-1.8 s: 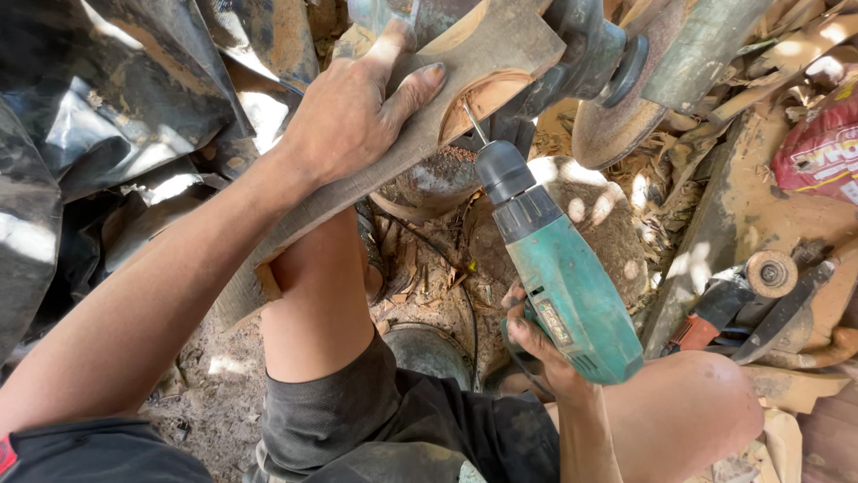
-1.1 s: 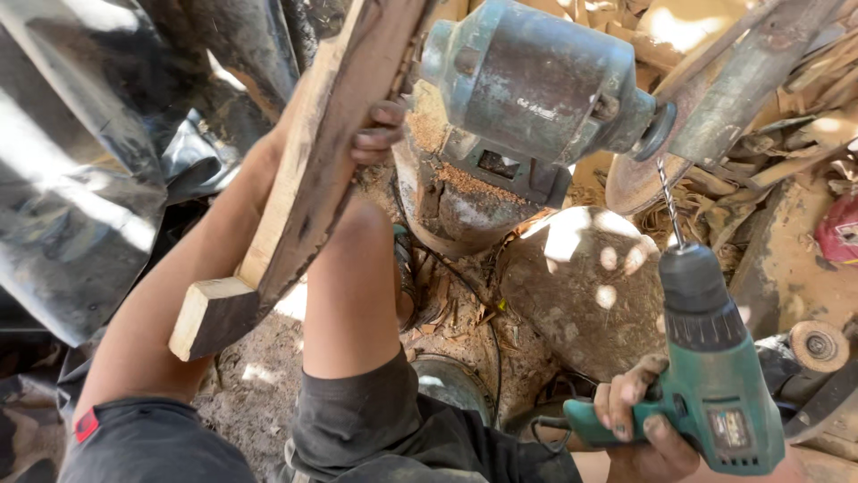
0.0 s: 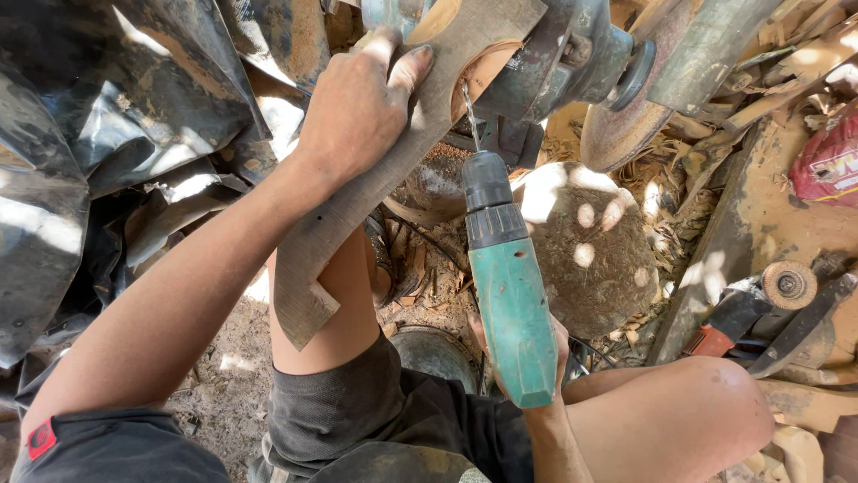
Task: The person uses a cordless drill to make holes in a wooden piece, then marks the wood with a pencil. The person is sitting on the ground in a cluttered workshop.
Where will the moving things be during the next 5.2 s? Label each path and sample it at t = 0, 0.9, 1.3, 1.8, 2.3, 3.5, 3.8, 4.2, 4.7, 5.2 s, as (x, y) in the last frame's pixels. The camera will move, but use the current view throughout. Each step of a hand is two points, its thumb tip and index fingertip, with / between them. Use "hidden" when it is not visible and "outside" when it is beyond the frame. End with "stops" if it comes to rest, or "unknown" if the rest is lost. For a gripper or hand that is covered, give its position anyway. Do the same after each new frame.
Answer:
green electric drill: (509, 295) (487, 271) (481, 256) (509, 249) (508, 254) (587, 277) (584, 221) (559, 214) (545, 238) (547, 262)
narrow wooden piece with hooked end: (409, 134) (398, 140) (393, 138) (386, 145) (389, 147) (377, 139) (385, 133) (396, 135) (418, 135) (417, 137)
left hand: (425, 48)/(400, 35) (422, 45)/(399, 36) (410, 46)/(392, 47) (404, 59)/(385, 50) (409, 60)/(387, 51) (401, 54)/(387, 66) (403, 65)/(381, 68) (408, 62)/(381, 60) (420, 53)/(393, 52) (418, 64)/(395, 62)
right hand: (485, 322)/(498, 291) (531, 281)/(531, 252) (523, 260)/(527, 231) (564, 257)/(558, 222) (548, 254)/(549, 227) (550, 326)/(547, 292) (576, 270)/(540, 249) (544, 261)/(514, 248) (522, 286)/(501, 267) (528, 307)/(505, 287)

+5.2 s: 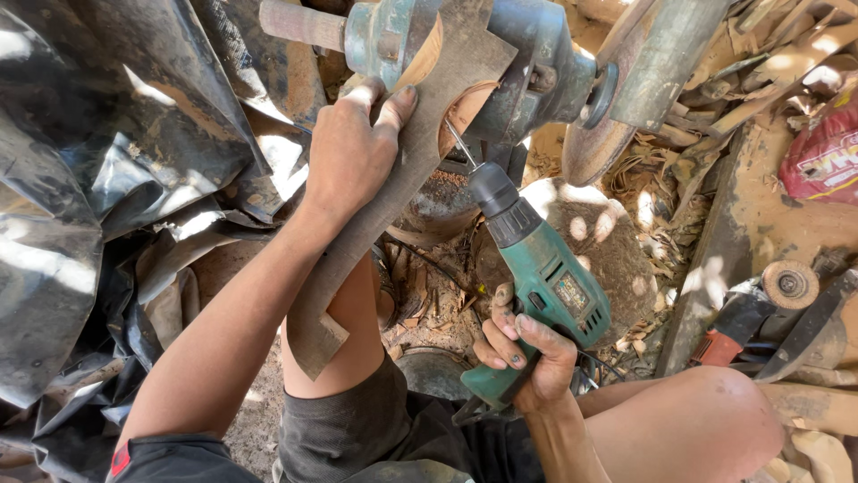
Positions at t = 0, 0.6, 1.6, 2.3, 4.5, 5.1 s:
green electric drill: (543, 275) (540, 248) (519, 283) (513, 271) (568, 276) (591, 267)
left hand: (404, 97)/(384, 96) (407, 97)/(391, 102) (404, 90)/(382, 91) (401, 98)/(385, 111) outside (384, 119)/(426, 115)
right hand: (527, 321)/(504, 303) (533, 294)/(503, 267) (489, 322)/(474, 311) (481, 309)/(468, 279) (567, 317)/(540, 287) (590, 317)/(565, 284)

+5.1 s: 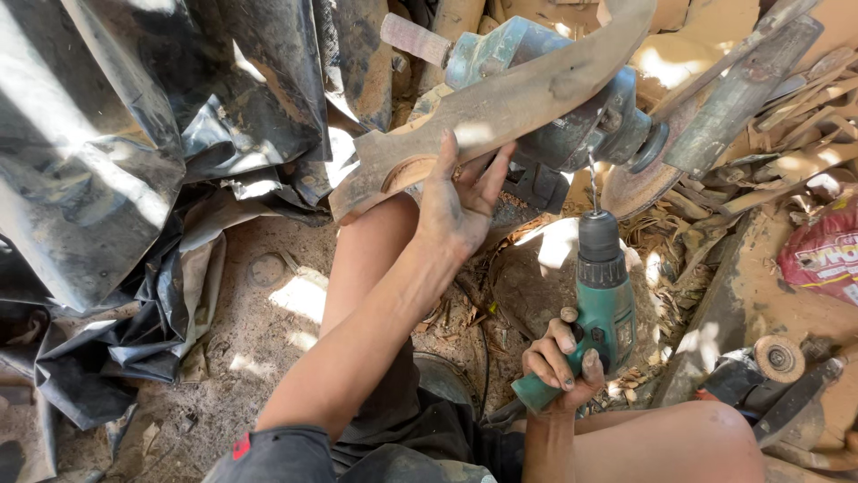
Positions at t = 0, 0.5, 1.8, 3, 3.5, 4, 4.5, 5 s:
green electric drill: (601, 306) (598, 307) (503, 324) (503, 280) (496, 292) (578, 286) (567, 286) (551, 292)
broad blade-shaped wooden piece: (503, 107) (515, 110) (565, 89) (554, 100) (554, 104) (532, 84) (568, 89) (543, 87)
left hand: (443, 135)/(477, 141) (498, 173)/(504, 176) (465, 101)/(454, 82) (454, 89)/(453, 69) (454, 113)/(450, 101) (444, 130)/(446, 121) (477, 140)/(480, 146) (466, 135)/(477, 147)
right hand: (593, 352)/(574, 318) (590, 352)/(571, 318) (496, 379)/(528, 318) (543, 323)/(552, 262) (513, 346)/(537, 280) (522, 333)/(535, 286) (547, 315)/(521, 288) (511, 326)/(505, 321)

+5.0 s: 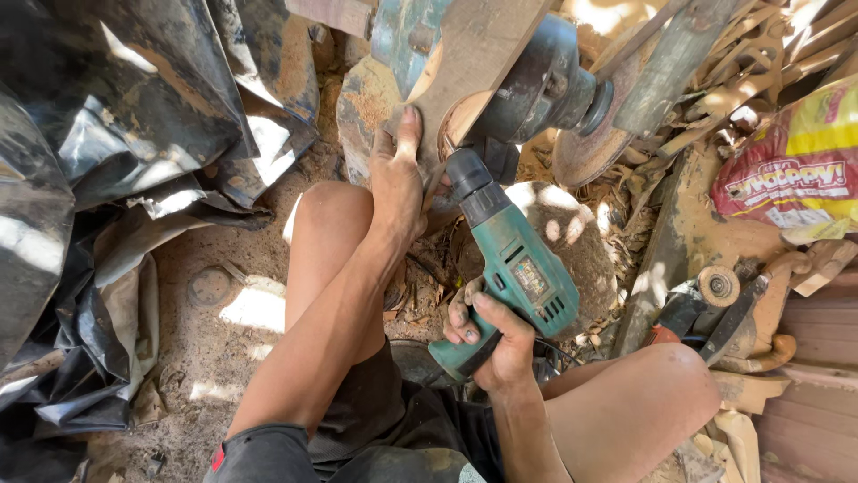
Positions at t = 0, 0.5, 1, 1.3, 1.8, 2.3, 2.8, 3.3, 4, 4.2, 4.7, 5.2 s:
green electric drill: (516, 262) (530, 255) (512, 266) (538, 251) (525, 258) (485, 283) (456, 286) (451, 298) (457, 301) (452, 315) (551, 354) (591, 320)
broad blade-shaped wooden piece: (480, 47) (505, 50) (474, 38) (492, 39) (494, 44) (432, 36) (391, 29) (392, 35) (376, 51) (356, 50) (274, 11) (432, 24)
left hand: (407, 109)/(420, 119) (410, 123)/(419, 132) (390, 117)/(403, 115) (400, 121)/(413, 119) (394, 121)/(409, 117) (366, 119)/(396, 110) (348, 113)/(403, 119) (356, 115)/(402, 119) (336, 112)/(381, 111) (322, 109)/(372, 115) (273, 56)/(250, 42) (355, 107)/(327, 93)
right hand: (482, 302)/(475, 297) (499, 294)/(489, 288) (479, 309)/(470, 300) (503, 299)/(491, 291) (490, 305)/(480, 297) (440, 323)/(442, 309) (414, 329)/(420, 315) (404, 344)/(406, 337) (414, 347)/(415, 340) (411, 362)/(413, 351) (487, 367)/(487, 344) (536, 347)/(532, 321)

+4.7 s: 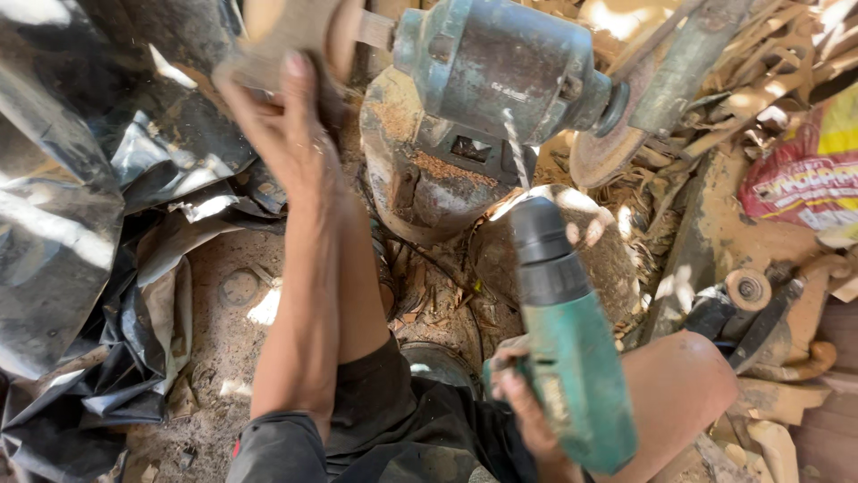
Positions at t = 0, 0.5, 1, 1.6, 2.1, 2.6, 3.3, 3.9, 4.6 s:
green electric drill: (570, 356) (611, 321) (585, 332) (572, 324) (577, 325) (581, 318) (572, 307) (557, 312) (559, 307)
broad blade-shaped wooden piece: (302, 27) (449, 33) (523, 12) (505, 22) (504, 22) (468, 28) outside (576, 59) (507, 12)
left hand: (300, 69)/(279, 56) (376, 115)/(349, 102) (367, 98)/(365, 70) (369, 99)/(360, 73) (356, 101)/(353, 81) (350, 96)/(320, 54) (344, 78)/(348, 64) (368, 107)/(339, 103) (390, 74)/(397, 81)
right hand: (505, 368)/(505, 346) (555, 348)/(551, 323) (538, 367)/(529, 335) (525, 363)/(518, 331) (530, 364)/(523, 332) (534, 360)/(524, 329) (535, 344)/(527, 318) (526, 346)/(517, 325) (528, 345)/(519, 325)

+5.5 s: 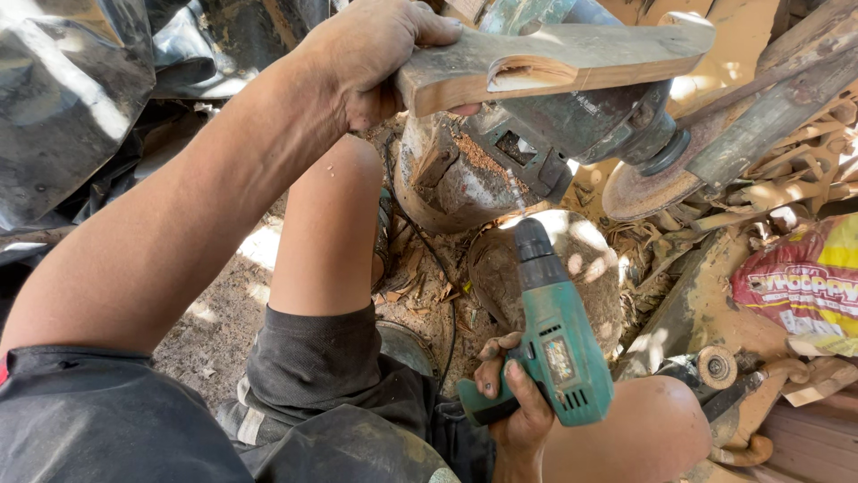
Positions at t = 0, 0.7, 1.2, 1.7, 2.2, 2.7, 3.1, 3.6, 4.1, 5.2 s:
green electric drill: (558, 335) (559, 341) (573, 365) (570, 351) (548, 320) (545, 324) (535, 305) (522, 312) (503, 303) (527, 352)
broad blade-shaped wooden piece: (583, 56) (584, 76) (539, 58) (480, 39) (430, 23) (387, 10) (418, 34) (444, 35) (448, 69) hidden
left hand: (450, 20)/(461, 36) (487, 48)/(507, 76) (465, 25)/(473, 29) (340, 82)/(346, 82) outside outside outside outside outside/(440, 59) unknown
right hand: (515, 365)/(509, 341) (519, 357)/(529, 332) (525, 368)/(539, 341) (504, 376)/(521, 343) (486, 349)/(500, 324) (490, 346)/(504, 323) (478, 337)/(489, 310) (471, 348)/(486, 331) (463, 354)/(476, 336) (471, 417)/(504, 373)

